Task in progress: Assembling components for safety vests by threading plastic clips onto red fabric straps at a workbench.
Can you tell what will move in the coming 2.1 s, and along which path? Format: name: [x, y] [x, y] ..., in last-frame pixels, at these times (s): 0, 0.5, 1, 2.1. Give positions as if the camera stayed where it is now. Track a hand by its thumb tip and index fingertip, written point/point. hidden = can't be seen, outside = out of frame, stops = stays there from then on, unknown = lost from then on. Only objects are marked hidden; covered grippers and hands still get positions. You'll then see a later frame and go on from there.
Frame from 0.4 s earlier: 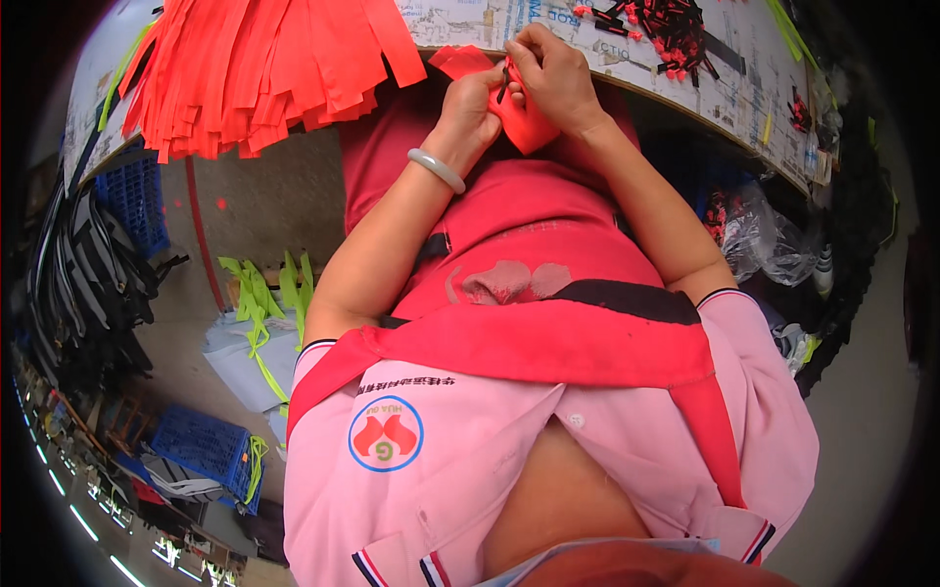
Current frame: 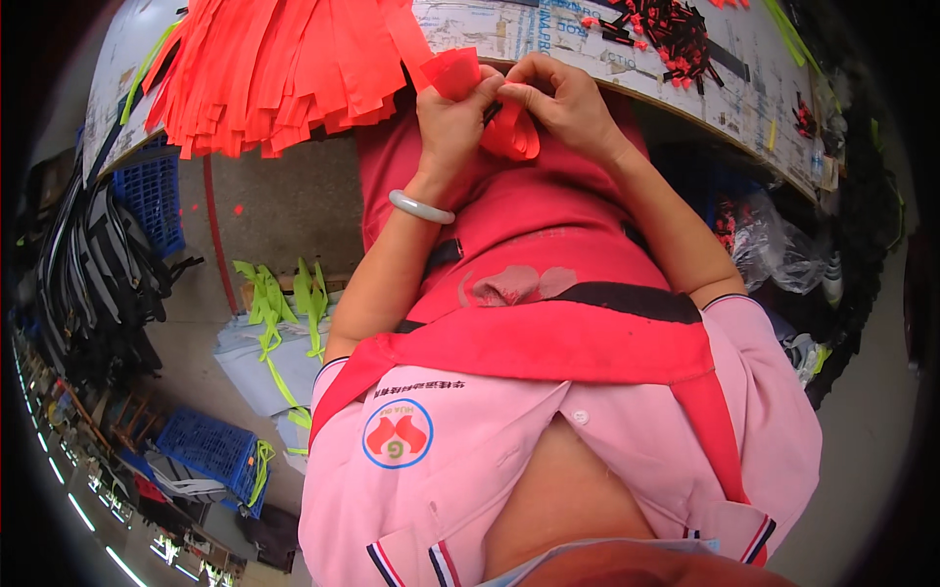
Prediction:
bunch of red fabric straps: [454, 76] [375, 84] [413, 112] [418, 86]
red fabric strap: [513, 132] [482, 77] [379, 22] hidden
black plastic clip: [492, 112] [463, 159] outside hidden
left hand: [496, 79]/[499, 79] [416, 65]/[421, 59] [444, 108]/[454, 104] [467, 100]/[471, 89]
right hand: [507, 90]/[512, 90] [480, 123]/[457, 109] [370, 3]/[365, 6] [478, 81]/[476, 82]

